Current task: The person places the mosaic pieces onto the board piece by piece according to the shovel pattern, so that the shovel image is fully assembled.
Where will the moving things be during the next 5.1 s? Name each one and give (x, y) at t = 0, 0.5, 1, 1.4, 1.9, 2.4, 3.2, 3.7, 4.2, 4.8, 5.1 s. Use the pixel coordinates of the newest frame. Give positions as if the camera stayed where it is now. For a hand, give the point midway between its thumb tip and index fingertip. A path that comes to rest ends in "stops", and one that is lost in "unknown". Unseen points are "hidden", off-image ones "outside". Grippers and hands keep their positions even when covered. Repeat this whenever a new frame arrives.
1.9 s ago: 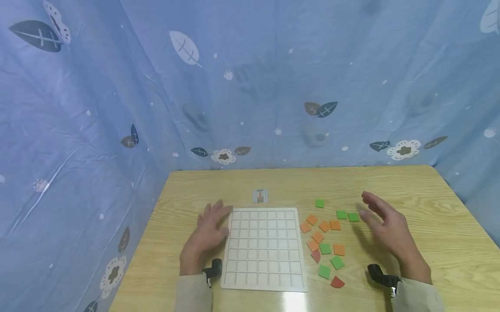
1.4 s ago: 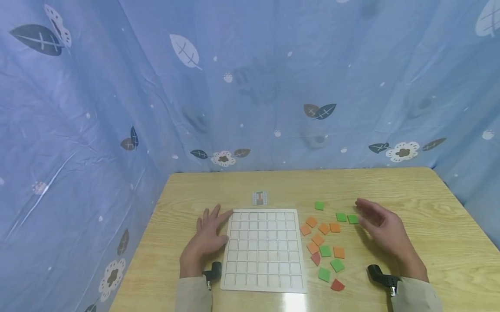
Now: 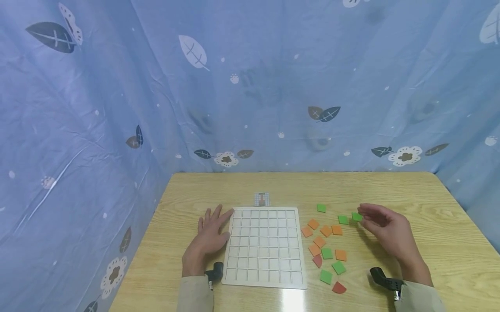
green square mosaic tile: (357, 218) (343, 203) (310, 192) (285, 187) (260, 193) (254, 205) (253, 212) stops
right hand: (363, 214) (350, 201) (316, 190) (289, 185) (264, 191) (257, 204) (254, 211) (253, 212) (273, 203) (327, 203) (351, 204)

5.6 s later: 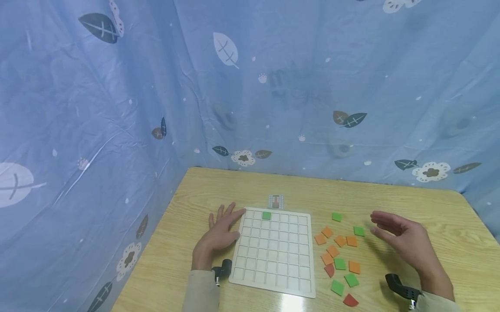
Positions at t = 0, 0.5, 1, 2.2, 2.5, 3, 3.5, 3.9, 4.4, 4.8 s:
green square mosaic tile: (359, 231) (359, 231) (359, 231) (358, 231) (358, 230) (359, 228) (360, 227) (361, 220) (343, 210) (318, 204)
right hand: (374, 222) (367, 227) (364, 228) (364, 229) (364, 229) (364, 227) (366, 225) (367, 219) (351, 209) (323, 202)

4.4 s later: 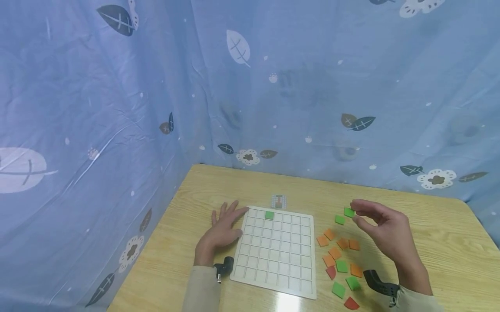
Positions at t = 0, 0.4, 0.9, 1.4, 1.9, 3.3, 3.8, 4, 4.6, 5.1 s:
green square mosaic tile: (349, 212) (323, 205) (301, 203) (286, 209) (279, 215) stops
right hand: (356, 212) (329, 204) (305, 202) (290, 209) (282, 214) (280, 215) (296, 216) (317, 216) (349, 217) (359, 216)

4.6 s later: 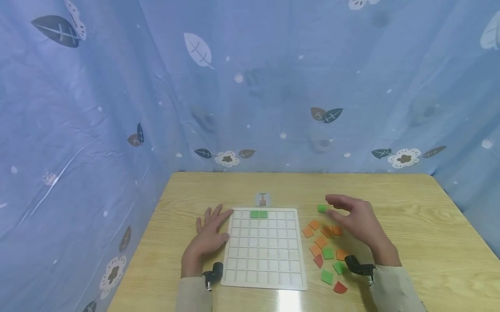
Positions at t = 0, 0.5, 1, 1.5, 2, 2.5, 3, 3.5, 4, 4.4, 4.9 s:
green square mosaic tile: (322, 208) (322, 208) (322, 208) (322, 208) (322, 207) (322, 207) (325, 206) (321, 210) (315, 210) (308, 202) (296, 197)
right hand: (329, 206) (338, 205) (335, 204) (329, 206) (326, 207) (326, 207) (329, 205) (326, 210) (320, 210) (312, 203) (300, 198)

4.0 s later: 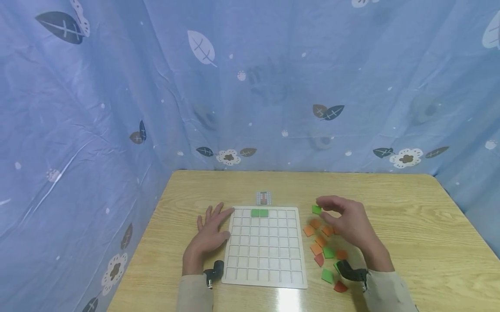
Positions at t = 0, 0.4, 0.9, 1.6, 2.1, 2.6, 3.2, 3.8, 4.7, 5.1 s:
green square mosaic tile: (316, 209) (309, 201) (297, 196) (278, 203) (276, 209) (274, 212) stops
right hand: (322, 210) (313, 202) (301, 197) (281, 203) (278, 208) (275, 211) (275, 211) (299, 216) (348, 241) (349, 251)

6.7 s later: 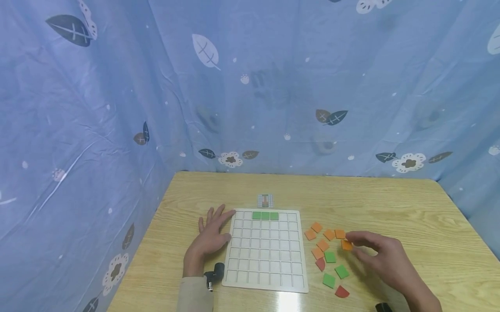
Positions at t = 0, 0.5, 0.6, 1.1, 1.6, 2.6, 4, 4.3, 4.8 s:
orange square mosaic tile: (347, 245) (329, 227) (324, 222) (305, 214) (283, 215) (268, 220) (265, 224) stops
right hand: (350, 246) (333, 228) (329, 225) (309, 216) (287, 215) (270, 220) (264, 224) (264, 223) (269, 221)

